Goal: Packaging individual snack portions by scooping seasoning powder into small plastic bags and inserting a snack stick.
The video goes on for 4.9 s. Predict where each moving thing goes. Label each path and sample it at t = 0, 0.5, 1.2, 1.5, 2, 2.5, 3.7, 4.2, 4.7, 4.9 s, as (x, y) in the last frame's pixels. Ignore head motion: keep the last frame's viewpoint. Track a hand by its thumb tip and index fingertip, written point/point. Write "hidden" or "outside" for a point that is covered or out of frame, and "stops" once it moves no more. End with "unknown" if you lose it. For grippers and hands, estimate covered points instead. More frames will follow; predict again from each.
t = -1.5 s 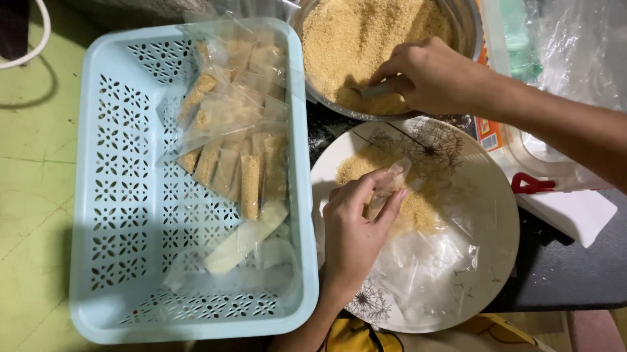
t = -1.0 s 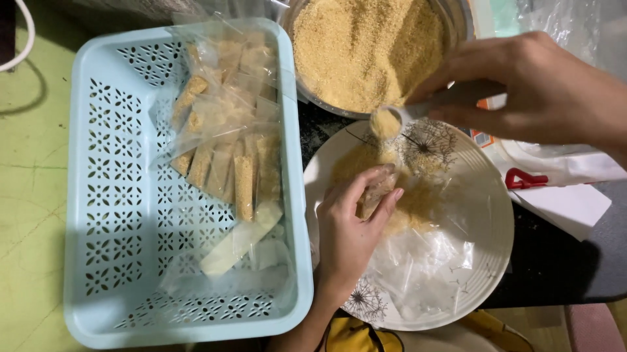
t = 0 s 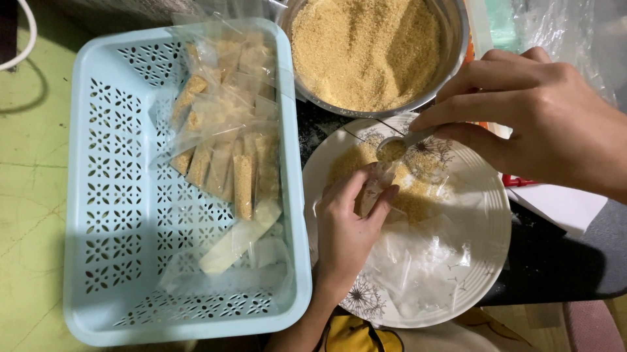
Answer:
small grey measuring spoon: (415, 138) (407, 143) (368, 81) (371, 78) (422, 137) (412, 133) (414, 143) (414, 157) (424, 152) (414, 156)
narrow clear plastic bag with snack stick and powder: (374, 188) (374, 186) (375, 186) (376, 185) (374, 189) (375, 186) (362, 179) (363, 180) (373, 189) (375, 187)
left hand: (396, 190)/(386, 177) (394, 188)/(380, 168) (394, 192)/(379, 167) (394, 191)/(381, 167) (390, 193)/(379, 177) (391, 193)/(381, 172) (376, 184)/(370, 156) (376, 184)/(367, 157) (396, 193)/(380, 169) (395, 192)/(379, 176)
right hand: (434, 129)/(415, 126) (439, 129)/(417, 128) (393, 60)/(366, 69) (389, 76)/(377, 78) (442, 135)/(418, 123) (428, 121)/(410, 115) (458, 157)/(424, 133) (468, 182)/(418, 148) (477, 143)/(431, 130) (473, 139)/(428, 142)

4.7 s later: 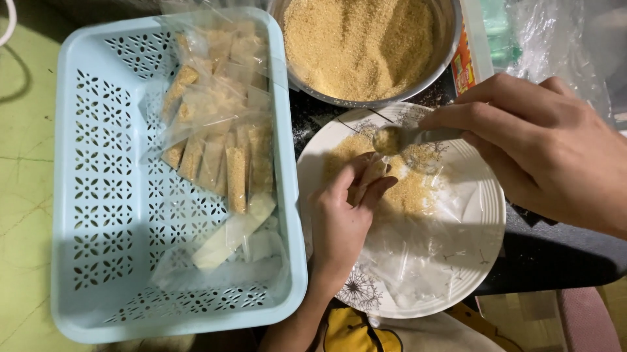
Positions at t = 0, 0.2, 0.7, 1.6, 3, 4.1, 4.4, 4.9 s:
small grey measuring spoon: (419, 137) (409, 142) (403, 147) (410, 199) stops
narrow clear plastic bag with snack stick and powder: (368, 178) (370, 176) (371, 176) (367, 172) (381, 125) (386, 118) (387, 132) (397, 135)
left hand: (391, 181)/(375, 157) (391, 180)/(374, 165) (392, 182)/(375, 165) (379, 172)/(368, 140) (382, 173)/(365, 157) (378, 172)/(357, 135) (385, 178)/(365, 135) (391, 179)/(382, 169)
right hand: (472, 127)/(426, 115) (468, 122)/(423, 127) (487, 118)/(418, 131) (379, 147)/(374, 142) (395, 99)/(397, 91) (385, 152)/(375, 146) (396, 115)/(390, 126) (400, 62)/(393, 80)

